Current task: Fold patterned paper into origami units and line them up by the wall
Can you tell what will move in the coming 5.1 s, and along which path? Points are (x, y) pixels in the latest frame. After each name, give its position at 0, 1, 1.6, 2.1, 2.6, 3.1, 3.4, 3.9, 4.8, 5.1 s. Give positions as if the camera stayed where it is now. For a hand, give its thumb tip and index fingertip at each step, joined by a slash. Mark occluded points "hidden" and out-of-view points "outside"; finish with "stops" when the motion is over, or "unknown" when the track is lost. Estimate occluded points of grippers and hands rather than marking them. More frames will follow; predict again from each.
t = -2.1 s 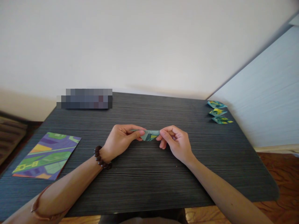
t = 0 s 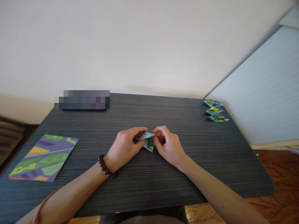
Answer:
left hand: (145, 140)/(149, 131) (142, 133)/(149, 127) (144, 133)/(148, 126) (145, 133)/(148, 128) (146, 135)/(148, 128) (148, 138)/(149, 132) (148, 138)/(148, 133) (148, 137)/(148, 134) (149, 142)/(150, 141) (147, 140)/(151, 139)
right hand: (155, 138)/(153, 133) (157, 138)/(149, 134) (158, 140)/(148, 136) (157, 141)/(147, 137) (154, 139)/(153, 139) (155, 137)/(154, 141) (155, 137)/(152, 139) (154, 138)/(154, 144) stops

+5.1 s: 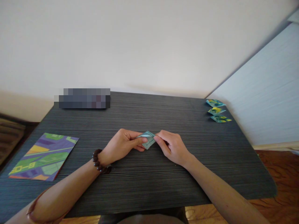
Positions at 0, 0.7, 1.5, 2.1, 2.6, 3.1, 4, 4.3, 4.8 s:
left hand: (148, 140)/(152, 139) (151, 146)/(151, 145) (149, 144)/(145, 150) (149, 144)/(148, 148) (152, 146)/(148, 151) (152, 147)/(151, 151) (149, 138)/(151, 137) stops
right hand: (156, 139)/(156, 145) (156, 140)/(154, 142) (153, 145)/(151, 140) (152, 143)/(152, 142) (154, 142)/(154, 141) (154, 141)/(158, 139) (156, 138)/(156, 138) (154, 140)/(154, 138) (154, 140)/(154, 140)

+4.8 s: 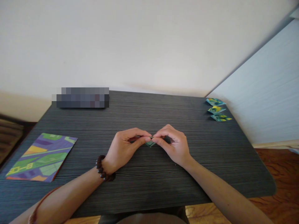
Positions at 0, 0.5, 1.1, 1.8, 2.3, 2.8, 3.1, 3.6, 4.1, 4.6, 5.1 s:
teal patterned folded paper: (150, 142) (148, 142) (151, 133) (150, 136) (146, 142) (145, 139) (147, 137) (148, 136) (148, 134) (148, 137) (148, 138)
left hand: (150, 139)/(151, 138) (148, 135)/(148, 136) (149, 135)/(150, 128) (146, 132)/(151, 136) (147, 134)/(148, 136) (147, 136)/(148, 134) (147, 137)/(148, 128) (142, 140)/(147, 139) (140, 139)/(146, 137) (140, 139)/(144, 136) (142, 138)/(144, 135)
right hand: (153, 140)/(154, 140) (155, 137)/(154, 139) (161, 130)/(159, 133) (158, 131)/(157, 134) (153, 138)/(152, 142) (154, 135)/(152, 138) (155, 133)/(154, 135) (156, 134)/(152, 131) (155, 139)/(150, 131) (155, 137)/(151, 135) (155, 135)/(154, 136)

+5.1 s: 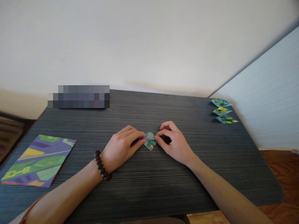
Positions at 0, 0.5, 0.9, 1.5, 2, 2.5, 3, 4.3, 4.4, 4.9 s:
left hand: (144, 141)/(146, 138) (147, 140)/(148, 137) (147, 141)/(147, 137) (146, 140)/(148, 139) (145, 141)/(150, 135) (144, 141)/(151, 135) (146, 145)/(151, 135) (145, 143)/(151, 137) (146, 143)/(151, 134) (146, 139)/(150, 134)

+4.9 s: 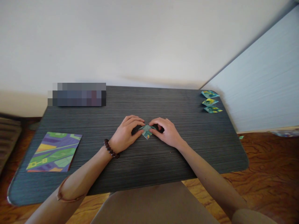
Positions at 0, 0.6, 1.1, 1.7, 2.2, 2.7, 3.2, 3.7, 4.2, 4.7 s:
left hand: (143, 130)/(146, 126) (147, 131)/(146, 132) (146, 131)/(148, 129) (145, 130)/(146, 133) (146, 131)/(146, 128) (146, 130)/(146, 130) (148, 135)/(146, 125) (145, 128)/(146, 126) (145, 130)/(145, 127) (140, 129)/(146, 127)
right hand: (150, 131)/(150, 126) (151, 132)/(152, 135) (151, 133)/(152, 135) (154, 129)/(153, 133) (153, 129)/(153, 132) (154, 129)/(153, 132) (154, 129)/(154, 129) (154, 131)/(151, 122) (153, 130)/(154, 127) (154, 130)/(149, 131)

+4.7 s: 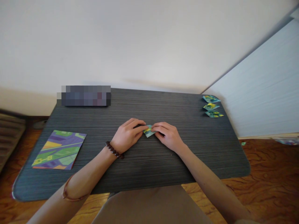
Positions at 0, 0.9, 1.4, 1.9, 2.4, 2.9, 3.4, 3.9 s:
left hand: (142, 131)/(149, 128) (145, 134)/(149, 129) (145, 131)/(143, 130) (146, 130)/(142, 131) (146, 130)/(142, 130) (146, 130)/(143, 128) (145, 130)/(147, 127) (146, 130)/(147, 127)
right hand: (156, 132)/(151, 132) (155, 134)/(151, 132) (154, 130)/(154, 130) (154, 130)/(156, 130) (153, 129)/(156, 131) (154, 129)/(156, 127) stops

